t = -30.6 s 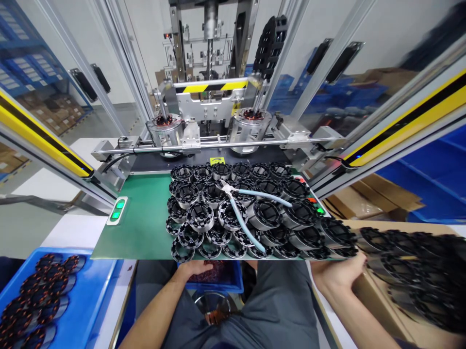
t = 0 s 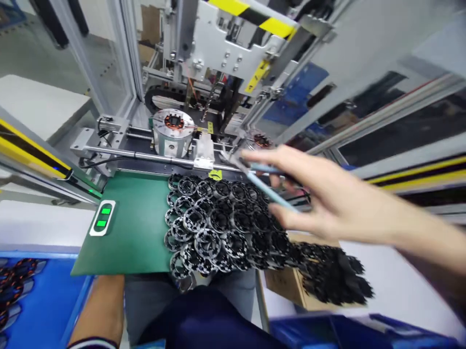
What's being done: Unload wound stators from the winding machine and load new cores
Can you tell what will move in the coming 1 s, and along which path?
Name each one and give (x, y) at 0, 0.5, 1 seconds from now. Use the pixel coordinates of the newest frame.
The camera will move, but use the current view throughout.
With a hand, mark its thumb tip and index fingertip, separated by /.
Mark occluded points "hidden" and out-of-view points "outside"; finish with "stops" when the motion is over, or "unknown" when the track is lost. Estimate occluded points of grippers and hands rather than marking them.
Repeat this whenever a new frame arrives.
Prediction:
cutting pliers with light blue handles: (261, 176) (249, 229) (249, 229)
right hand: (263, 205)/(237, 152) (283, 227)/(270, 195) (251, 165)/(252, 155)

